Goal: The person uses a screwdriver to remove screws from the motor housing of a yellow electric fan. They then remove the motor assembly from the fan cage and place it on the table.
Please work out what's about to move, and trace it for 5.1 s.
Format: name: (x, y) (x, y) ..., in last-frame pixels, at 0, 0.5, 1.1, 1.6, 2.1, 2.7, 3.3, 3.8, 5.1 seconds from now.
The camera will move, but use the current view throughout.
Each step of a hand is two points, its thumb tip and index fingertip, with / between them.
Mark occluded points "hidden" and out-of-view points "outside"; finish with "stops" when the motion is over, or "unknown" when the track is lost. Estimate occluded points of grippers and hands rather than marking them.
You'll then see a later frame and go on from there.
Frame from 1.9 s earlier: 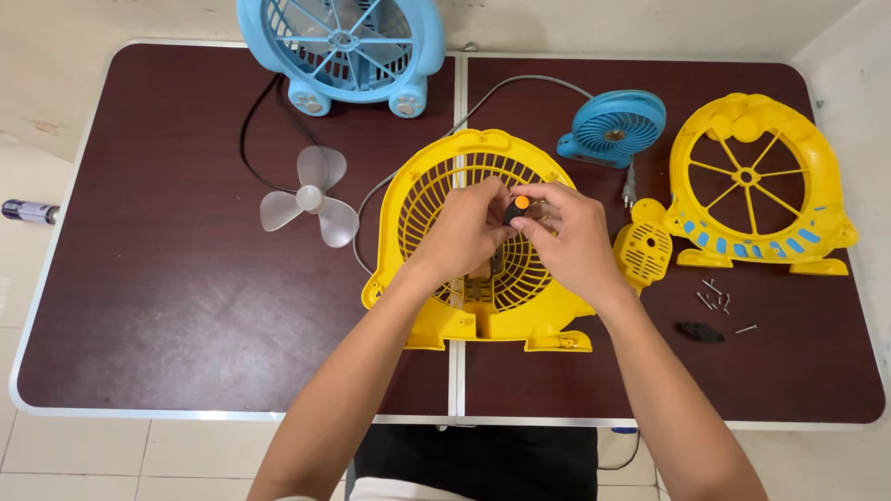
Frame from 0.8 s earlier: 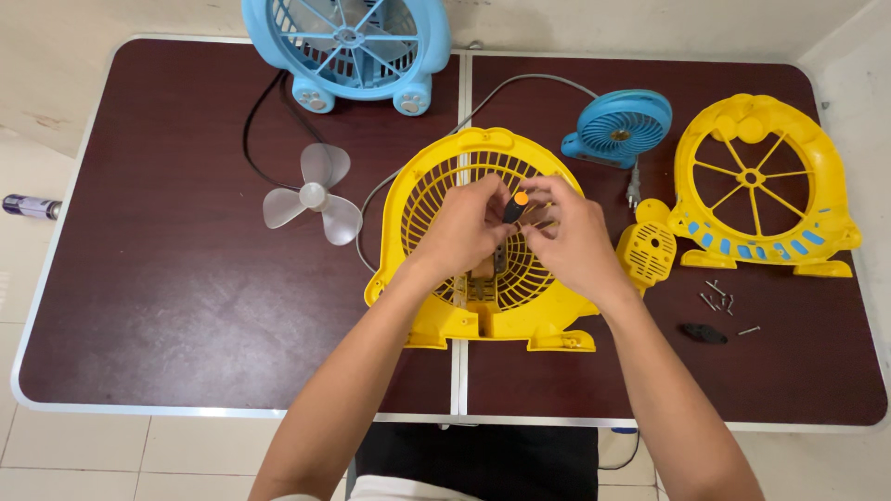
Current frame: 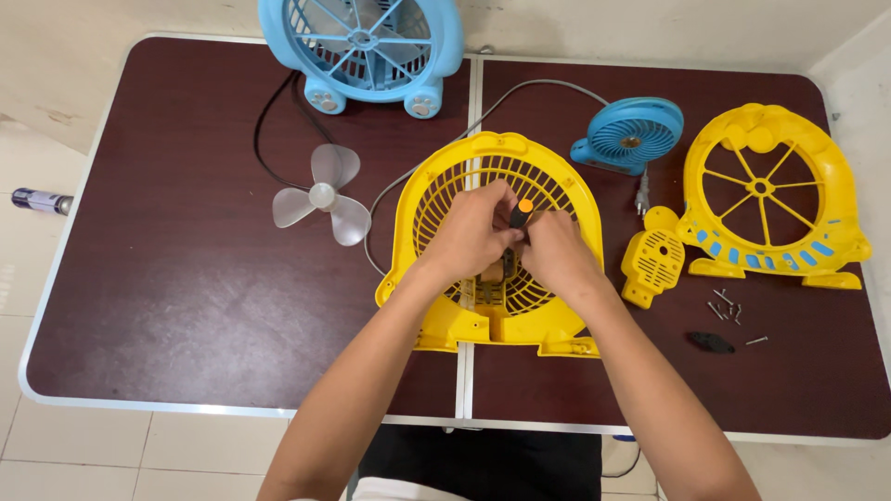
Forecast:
left hand: (518, 234)/(511, 215) (513, 231)/(522, 203) (519, 241)/(514, 229) (527, 249)/(511, 225) (520, 241)/(514, 222) (523, 239)/(519, 223) (517, 239)/(516, 225) (482, 224)/(503, 213) (485, 257)/(495, 226)
right hand: (523, 238)/(516, 226) (534, 224)/(528, 191) (511, 223)/(541, 208) (523, 225)/(527, 209) (520, 232)/(515, 202) (537, 224)/(526, 206) (532, 224)/(524, 205) (520, 220)/(537, 203) (531, 236)/(521, 215)

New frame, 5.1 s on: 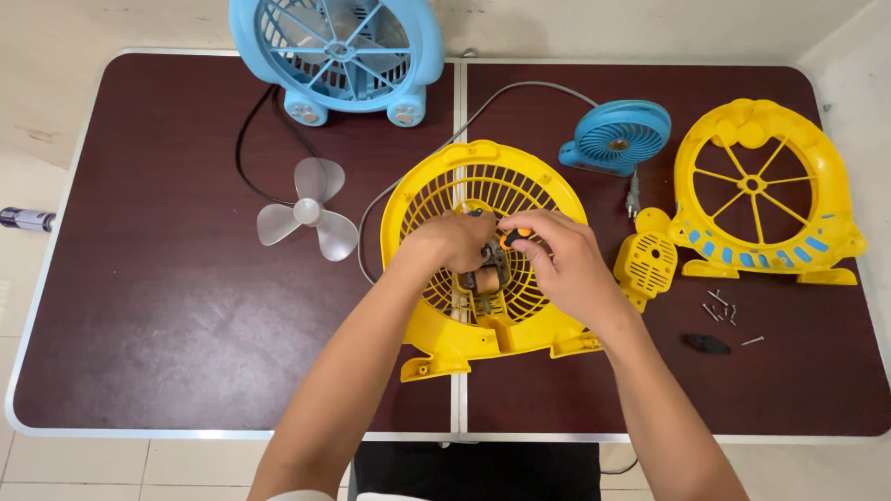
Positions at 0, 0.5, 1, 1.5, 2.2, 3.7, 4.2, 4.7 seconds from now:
black and orange screwdriver: (512, 238) (512, 234) (511, 234) (521, 243) (530, 252) (521, 256) (514, 246) (525, 248)
left hand: (474, 263)/(484, 230) (473, 263)/(484, 232) (473, 266)/(485, 238) (474, 256)/(493, 238) (473, 259)/(490, 240) (467, 258)/(494, 243) (481, 263)/(489, 252) (475, 273)/(485, 255)
right hand: (517, 243)/(506, 222) (531, 237)/(508, 214) (527, 236)/(508, 212) (504, 248)/(538, 233) (509, 255)/(552, 250) (536, 262)/(514, 244) (499, 258)/(516, 232) (507, 261)/(523, 233)

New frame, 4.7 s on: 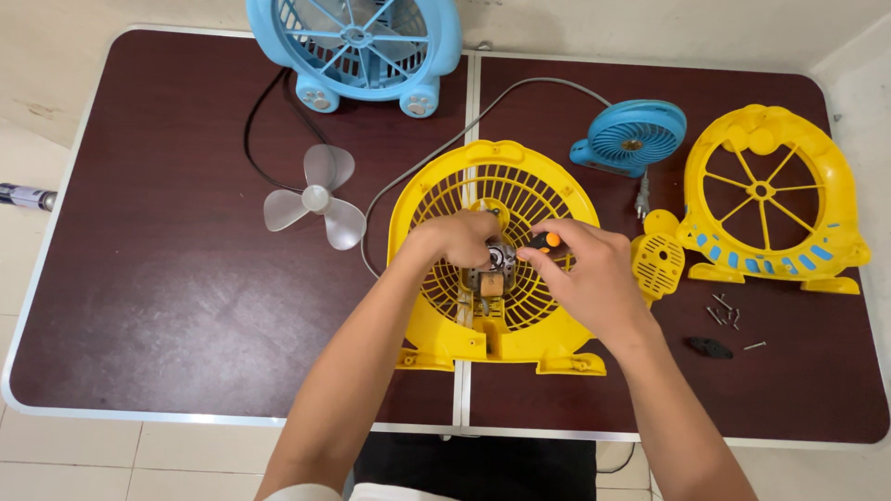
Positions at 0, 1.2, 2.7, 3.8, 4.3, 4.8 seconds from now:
black and orange screwdriver: (539, 244) (542, 254) (524, 259) (538, 250) (530, 257) (527, 261)
left hand: (484, 267)/(494, 250) (509, 266)/(507, 251) (499, 257)/(505, 248) stops
right hand: (521, 256)/(537, 229) (533, 264)/(543, 242) (503, 267)/(518, 260) (545, 257)/(543, 231) (541, 264)/(536, 244) (539, 271)/(530, 250)

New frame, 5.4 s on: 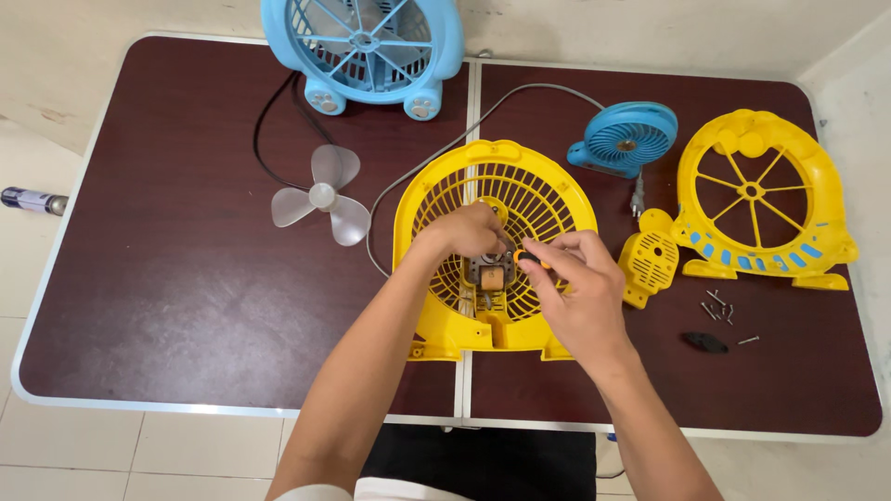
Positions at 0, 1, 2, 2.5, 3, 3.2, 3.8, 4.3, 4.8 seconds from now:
right hand: (523, 265)/(526, 237) (535, 270)/(528, 254) (534, 270)/(543, 247) (541, 269)/(537, 253) (527, 270)/(533, 257) (536, 271)/(542, 247) (537, 272)/(540, 263) (539, 277)/(546, 260) (534, 279)/(554, 269)

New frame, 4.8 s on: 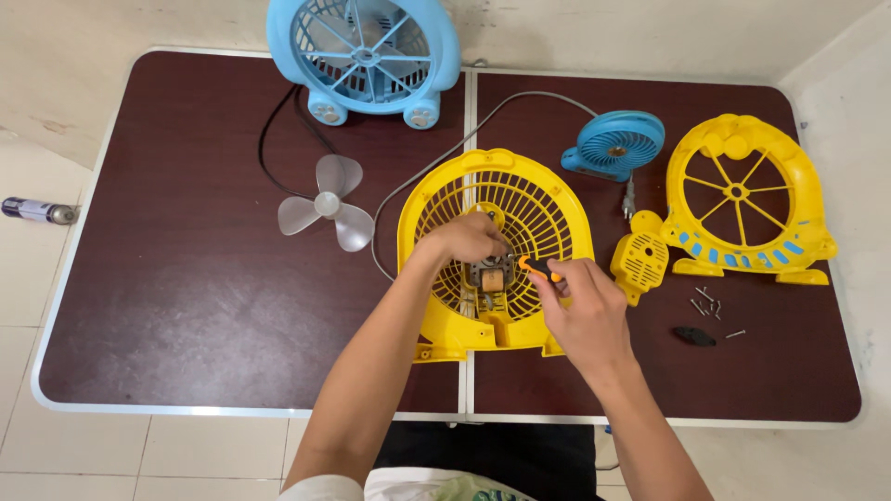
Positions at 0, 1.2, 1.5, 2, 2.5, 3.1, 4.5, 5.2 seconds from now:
black and orange screwdriver: (539, 267) (540, 272) (541, 272) (544, 272) (540, 273) (534, 285) (529, 287) (527, 282)
right hand: (535, 279)/(553, 269) (538, 282)/(542, 264) (540, 282)/(544, 262) (540, 280)/(552, 264) (544, 285)/(543, 257) (515, 294)/(537, 278) (523, 296)/(545, 296) (529, 300)/(534, 274)

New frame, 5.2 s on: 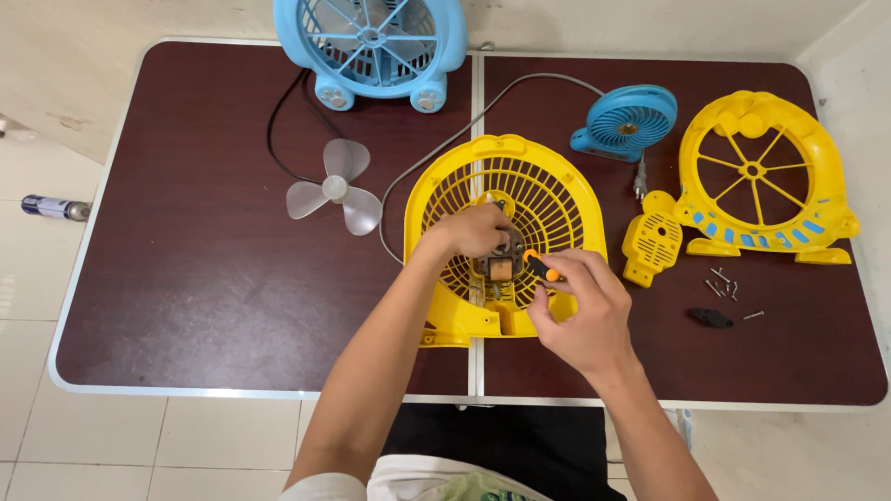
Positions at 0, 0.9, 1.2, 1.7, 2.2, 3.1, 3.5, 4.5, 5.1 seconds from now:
black and orange screwdriver: (537, 266) (544, 260) (541, 266) (548, 258) (544, 243) (525, 229) (518, 225) (515, 223) (523, 225)
left hand: (506, 238)/(516, 234) (506, 239)/(513, 233) (505, 238)/(515, 233) (504, 239)/(512, 237) (502, 238)/(513, 232) (524, 239)/(534, 211) (523, 237)/(534, 206) (512, 234)/(523, 205) (517, 232)/(539, 203)
right hand: (539, 285)/(545, 258) (539, 268)/(554, 245) (533, 277)/(555, 269) (539, 257)/(568, 258) (545, 252)/(550, 228) (529, 236)/(539, 221) (525, 242)/(520, 232) (521, 249)/(505, 241) (535, 237)/(524, 218)

